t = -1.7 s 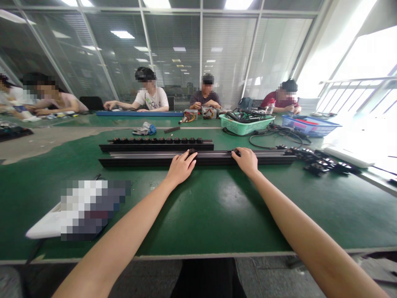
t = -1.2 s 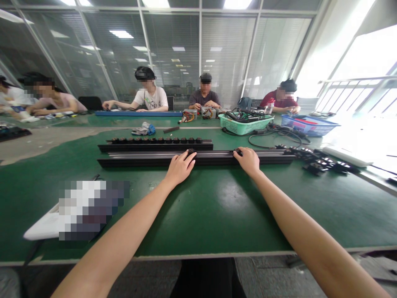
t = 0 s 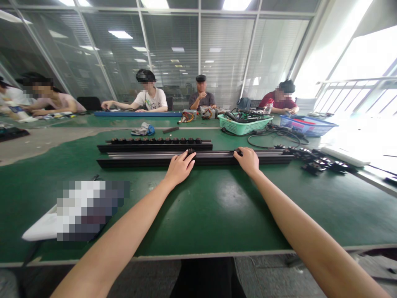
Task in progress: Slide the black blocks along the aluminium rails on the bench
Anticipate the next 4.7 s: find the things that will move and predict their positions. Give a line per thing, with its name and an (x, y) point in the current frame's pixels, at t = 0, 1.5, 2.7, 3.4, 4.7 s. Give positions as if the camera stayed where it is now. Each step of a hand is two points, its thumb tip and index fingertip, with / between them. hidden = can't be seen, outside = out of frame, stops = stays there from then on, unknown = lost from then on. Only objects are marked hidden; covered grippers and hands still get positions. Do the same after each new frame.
right hand: (236, 152)/(236, 152) (239, 152)/(239, 152) (239, 151)/(239, 152) (242, 151)/(242, 151) (242, 151)/(247, 153)

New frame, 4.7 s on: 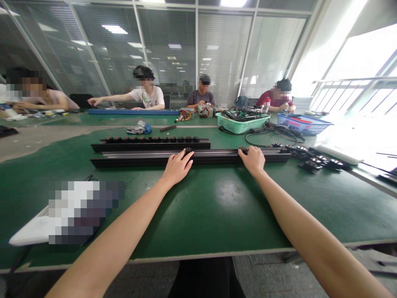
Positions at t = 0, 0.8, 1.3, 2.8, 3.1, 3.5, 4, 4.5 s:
black slider block: (244, 151) (246, 150) (246, 151) (250, 151) (250, 151) (252, 151) stops
right hand: (240, 150)/(245, 152) (242, 150)/(247, 150) (243, 150)/(247, 150) (247, 150)/(251, 150) (248, 150)/(253, 150) (249, 150)/(254, 150) stops

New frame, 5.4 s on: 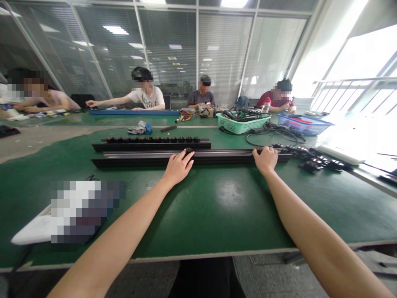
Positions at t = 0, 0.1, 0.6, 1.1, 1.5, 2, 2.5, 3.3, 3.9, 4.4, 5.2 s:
black slider block: (259, 151) (259, 150) (259, 150) (261, 151) (265, 150) (268, 151) (268, 150) (269, 151) (271, 151) (273, 150) (274, 151)
right hand: (255, 150)/(260, 151) (255, 150)/(260, 151) (254, 150)/(261, 154) (256, 150)/(261, 154) (260, 150)/(264, 153) (263, 151)/(266, 153) (263, 151)/(267, 153) (263, 151)/(268, 153) (266, 151)/(269, 152) (267, 151)/(271, 152) (266, 152)/(275, 155)

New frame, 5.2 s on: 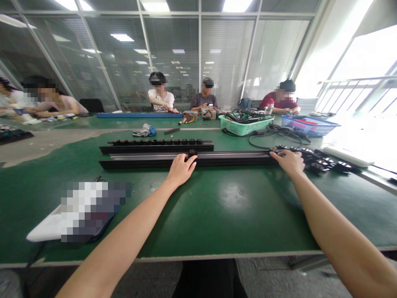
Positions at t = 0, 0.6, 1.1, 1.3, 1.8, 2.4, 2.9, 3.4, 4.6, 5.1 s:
black slider block: (279, 152) (280, 152) (282, 152) (282, 151) (283, 151) (285, 152) (286, 151) (287, 152) (292, 151) hidden
right hand: (270, 153)/(279, 156) (274, 153)/(281, 155) (276, 153)/(283, 154) (277, 152)/(284, 154) (278, 152)/(284, 155) (280, 152)/(285, 155) (281, 152)/(285, 156) (281, 152)/(286, 155) (287, 154)/(299, 156) unknown

